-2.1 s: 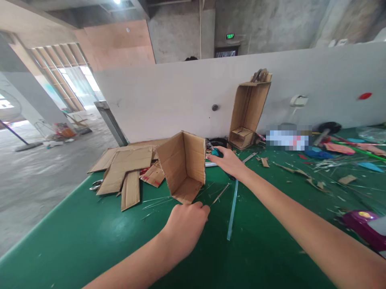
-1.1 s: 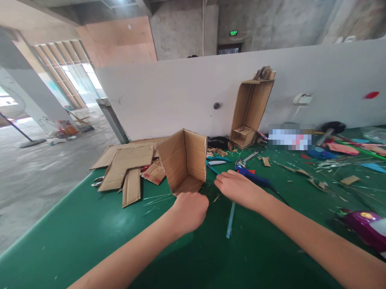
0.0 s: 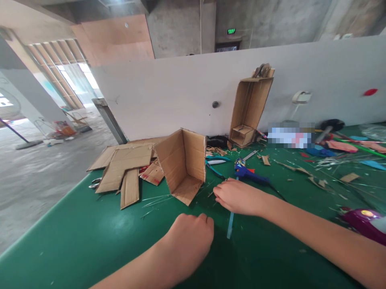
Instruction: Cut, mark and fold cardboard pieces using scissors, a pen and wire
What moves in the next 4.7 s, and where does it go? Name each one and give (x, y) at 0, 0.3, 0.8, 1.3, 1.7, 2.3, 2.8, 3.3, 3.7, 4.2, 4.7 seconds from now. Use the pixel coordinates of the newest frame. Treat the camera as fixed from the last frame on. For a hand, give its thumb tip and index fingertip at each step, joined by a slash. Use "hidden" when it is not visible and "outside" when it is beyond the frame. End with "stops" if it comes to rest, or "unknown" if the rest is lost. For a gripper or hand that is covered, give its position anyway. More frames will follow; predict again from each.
left hand: (203, 235)/(203, 238) (190, 246)/(191, 253) (196, 233)/(200, 214) (196, 222)/(193, 226) (190, 228)/(190, 211) (187, 225)/(188, 213) (189, 223)/(199, 207) (191, 224)/(195, 225) (189, 222)/(188, 227) (192, 226)/(191, 223) (189, 218)/(186, 223)
right hand: (218, 198)/(221, 198) (209, 213)/(211, 216) (211, 198)/(208, 198) (203, 212)/(204, 210) (201, 210)/(206, 203) (203, 212)/(200, 212) (206, 229)/(205, 233) (204, 240)/(209, 242) (212, 218)/(211, 226) (203, 224)/(202, 225) (207, 216)/(206, 223)

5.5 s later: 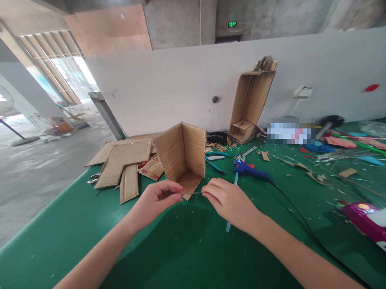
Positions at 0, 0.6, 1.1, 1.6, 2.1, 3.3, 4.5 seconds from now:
left hand: (181, 194)/(183, 192) (182, 191)/(179, 194) (182, 194)/(176, 197) (185, 197)/(182, 200) (184, 196)/(183, 198) (177, 207)/(179, 213) (165, 206)/(167, 202)
right hand: (206, 193)/(204, 197) (202, 195)/(199, 199) (201, 198)/(197, 201) (199, 200)/(196, 202) (199, 200)/(195, 203) (193, 212)/(195, 207) (204, 197)/(205, 197)

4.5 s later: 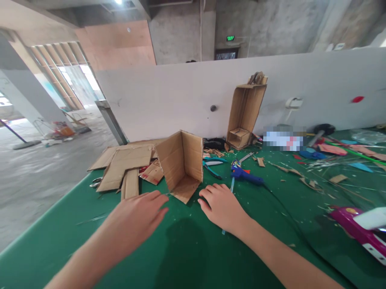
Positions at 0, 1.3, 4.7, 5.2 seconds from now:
large L-shaped cardboard sheet: (124, 163) (124, 163) (125, 160) (145, 178)
thin wooden stick: (223, 192) (223, 192) (215, 187) (216, 190)
left hand: (165, 206)/(166, 204) (194, 200)/(189, 188) (128, 160)/(108, 156) unknown
right hand: (201, 199)/(202, 200) (258, 178)/(247, 174) (229, 185)/(225, 188) (207, 208)/(199, 209)

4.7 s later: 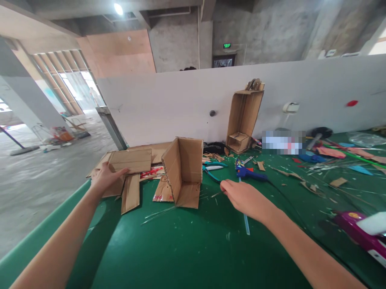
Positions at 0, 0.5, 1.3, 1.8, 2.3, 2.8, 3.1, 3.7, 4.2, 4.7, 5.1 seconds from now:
large L-shaped cardboard sheet: (125, 166) (148, 187) (208, 242) (205, 247) (207, 251) (206, 231) (175, 226) (178, 224) (212, 236) (211, 221) (213, 217)
small cardboard piece with red print: (163, 190) (163, 190) (163, 190) (162, 186) (149, 172) (217, 266) (216, 250) (217, 257) (152, 243) (148, 251) (148, 251)
thin wooden stick: (217, 194) (217, 197) (219, 201) (226, 189) (226, 189) (226, 189) (226, 189) (226, 189) (226, 189) hidden hidden
right hand: (230, 190)/(226, 194) (208, 216)/(200, 217) (228, 194)/(224, 199) (224, 230)/(219, 220) (228, 215)/(225, 207) (230, 209)/(232, 218) (213, 214)/(213, 221) (214, 213)/(216, 220) (234, 190)/(237, 200) (242, 177)/(233, 181) (242, 182)/(230, 167)

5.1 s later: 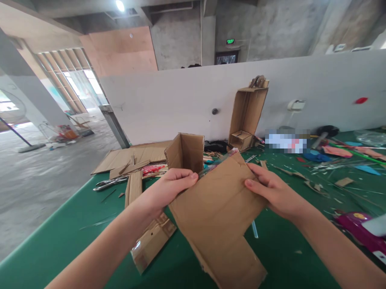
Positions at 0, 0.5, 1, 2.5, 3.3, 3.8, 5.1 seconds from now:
large L-shaped cardboard sheet: (216, 215) (229, 214) (217, 165) (229, 183) (225, 180) (228, 180) (210, 181)
left hand: (203, 177)/(193, 191) (201, 183)/(210, 182) (207, 189)/(224, 183) (240, 227)/(232, 228) (233, 208)/(233, 217) (223, 188)/(218, 197) (193, 169)/(181, 179)
right hand: (245, 181)/(233, 166) (252, 164)/(235, 147) (248, 181)/(228, 173) (239, 201)/(247, 228) (240, 221)/(237, 240) (248, 227)/(244, 249) (234, 214)/(233, 238)

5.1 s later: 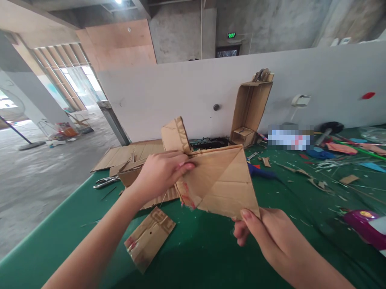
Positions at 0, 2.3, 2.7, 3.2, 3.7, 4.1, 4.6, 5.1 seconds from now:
large L-shaped cardboard sheet: (214, 178) (258, 182) (204, 206) (213, 245) (230, 240) (222, 228) (218, 223) (211, 223)
long translucent blue glue stick: hidden (257, 227) (257, 227) (260, 187) (250, 201) stops
right hand: (240, 213)/(238, 237) (288, 225)/(304, 257) unknown

